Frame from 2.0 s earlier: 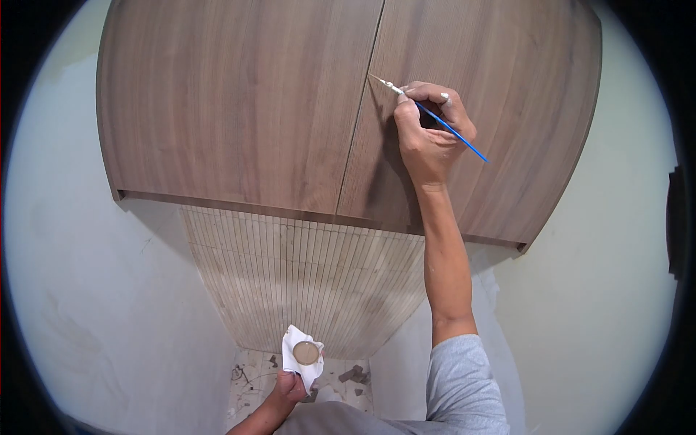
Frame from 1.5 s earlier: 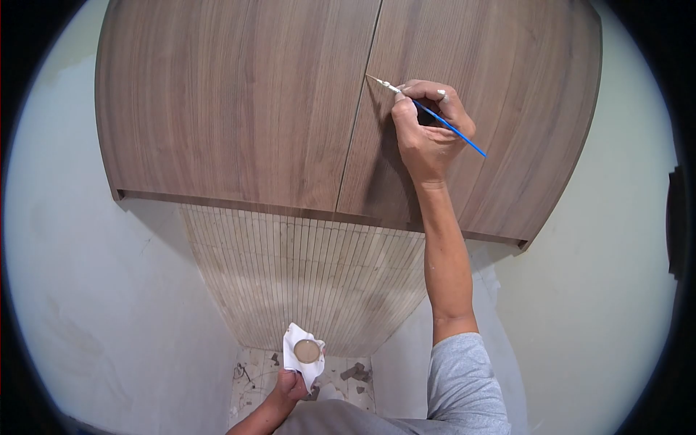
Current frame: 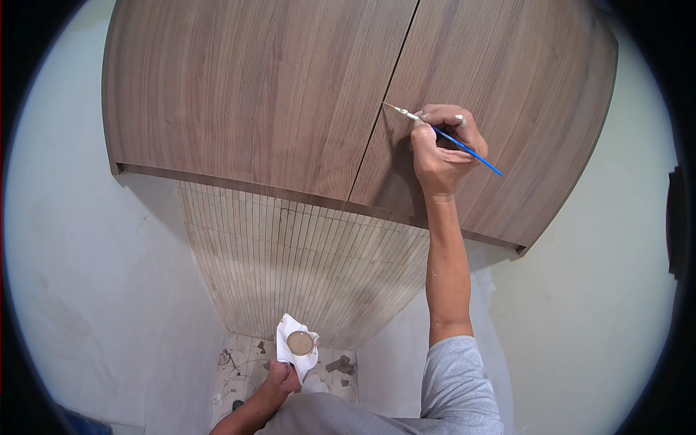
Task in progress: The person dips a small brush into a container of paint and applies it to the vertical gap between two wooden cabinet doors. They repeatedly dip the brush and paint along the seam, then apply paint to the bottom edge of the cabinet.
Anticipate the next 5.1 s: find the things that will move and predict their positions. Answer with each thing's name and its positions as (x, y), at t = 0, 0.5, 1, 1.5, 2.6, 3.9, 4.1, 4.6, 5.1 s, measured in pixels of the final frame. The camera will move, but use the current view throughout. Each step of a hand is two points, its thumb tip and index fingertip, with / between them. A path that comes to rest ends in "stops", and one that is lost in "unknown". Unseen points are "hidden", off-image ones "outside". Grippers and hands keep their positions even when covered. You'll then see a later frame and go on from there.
small blue paintbrush: (444, 135) (444, 137) (443, 136) (445, 139) (324, 327) (371, 307) (420, 240) (449, 151) (445, 147)
right hand: (426, 122)/(428, 117) (425, 126)/(429, 122) (423, 126)/(428, 121) (426, 129)/(430, 125) (318, 332)/(314, 330) (355, 312)/(356, 310) (405, 238)/(408, 232) (437, 137)/(442, 134) (432, 135)/(435, 131)

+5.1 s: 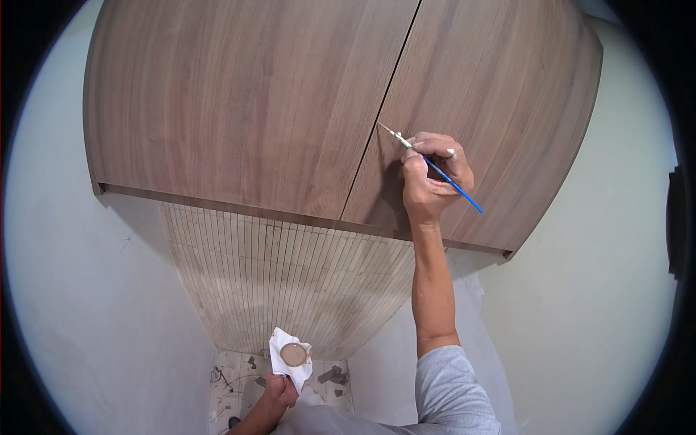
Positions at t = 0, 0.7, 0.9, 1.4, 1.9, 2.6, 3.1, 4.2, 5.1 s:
small blue paintbrush: (431, 164) (433, 169) (434, 162) (434, 165) (431, 165) (432, 160) (422, 179) (418, 178) (410, 182)
right hand: (416, 152)/(421, 149) (419, 159)/(420, 154) (420, 150)/(425, 147) (418, 152)/(424, 148) (416, 152)/(421, 150) (416, 148)/(420, 144) (406, 165)/(411, 164) (403, 163)/(407, 162) (396, 169)/(400, 167)

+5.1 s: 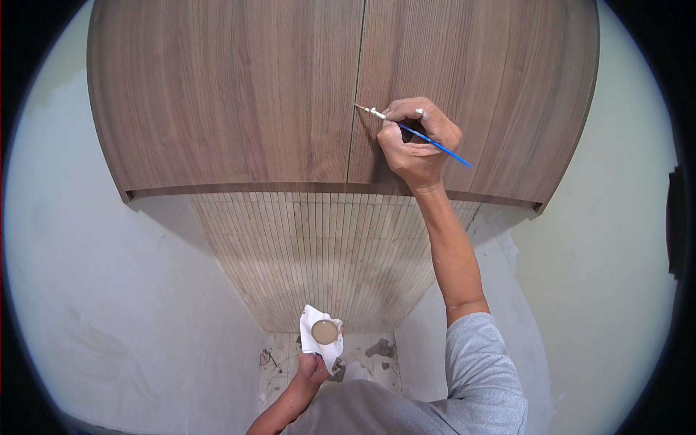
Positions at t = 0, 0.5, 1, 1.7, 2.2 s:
small blue paintbrush: (413, 132) (416, 136) (416, 139) (360, 292) (341, 323)
left hand: (304, 327)/(324, 318) (303, 326)/(321, 316) (302, 327)/(322, 317) (306, 331)/(328, 320) (311, 341)/(326, 327)
right hand: (395, 119)/(397, 117) (399, 127)/(402, 125) (397, 128)/(401, 126) (351, 300)/(346, 299) (339, 326)/(334, 326)

